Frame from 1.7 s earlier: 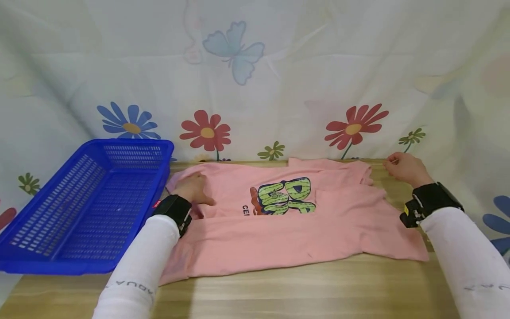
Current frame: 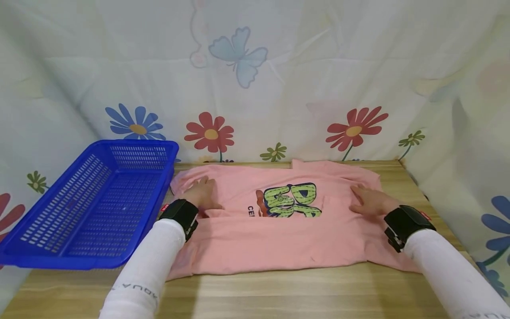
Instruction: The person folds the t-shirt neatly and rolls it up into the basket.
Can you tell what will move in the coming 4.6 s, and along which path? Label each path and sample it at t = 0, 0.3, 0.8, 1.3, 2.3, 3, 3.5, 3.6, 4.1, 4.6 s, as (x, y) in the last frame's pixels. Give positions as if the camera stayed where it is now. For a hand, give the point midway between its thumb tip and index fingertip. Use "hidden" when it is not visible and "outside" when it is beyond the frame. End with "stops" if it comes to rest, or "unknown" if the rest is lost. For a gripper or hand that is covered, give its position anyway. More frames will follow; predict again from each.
left hand: (224, 195) (224, 197) (225, 198) (222, 184) (213, 172) (208, 175) (209, 174) (208, 174) (211, 168) (202, 158)
right hand: (351, 196) (352, 199) (356, 204) (352, 185) (312, 168) (298, 168) (300, 168) (300, 168) (313, 159) (346, 140)

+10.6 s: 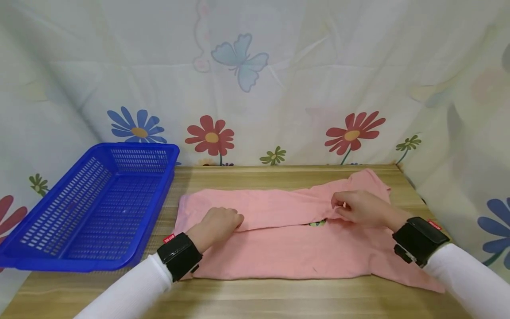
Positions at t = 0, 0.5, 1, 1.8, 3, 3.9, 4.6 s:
right hand: (336, 210) (333, 231) (344, 218) (379, 197) (384, 206) (400, 220) (407, 246)

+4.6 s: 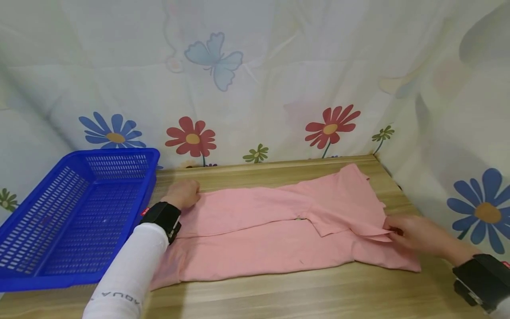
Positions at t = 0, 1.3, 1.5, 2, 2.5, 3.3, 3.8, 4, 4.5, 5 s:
left hand: (204, 195) (202, 188) (209, 187) (223, 201) (224, 205) unknown
right hand: (384, 232) (371, 229) (355, 215) (324, 190) (320, 192) unknown

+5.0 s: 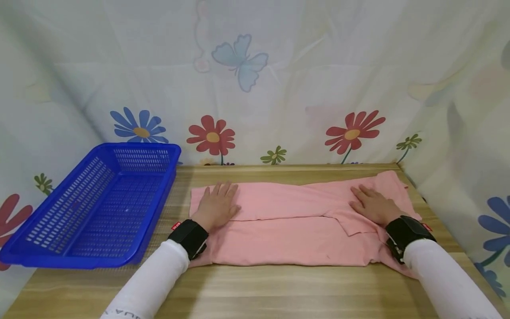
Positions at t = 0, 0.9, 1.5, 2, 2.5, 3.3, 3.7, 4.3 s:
pink printed t-shirt: (299, 222) (299, 222) (298, 221) (294, 220) (290, 220) (281, 220) stops
right hand: (352, 195) (341, 212) (335, 207) (325, 205) (316, 205) (299, 205) (295, 206) (301, 204)

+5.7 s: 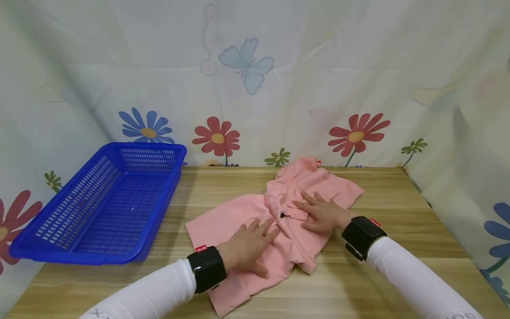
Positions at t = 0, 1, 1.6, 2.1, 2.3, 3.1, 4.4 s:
left hand: (277, 248) (287, 245) (293, 236) (294, 234) (294, 233) (269, 221) (276, 212)
right hand: (301, 211) (285, 208) (278, 206) (275, 206) (275, 203) (288, 218) (295, 205)

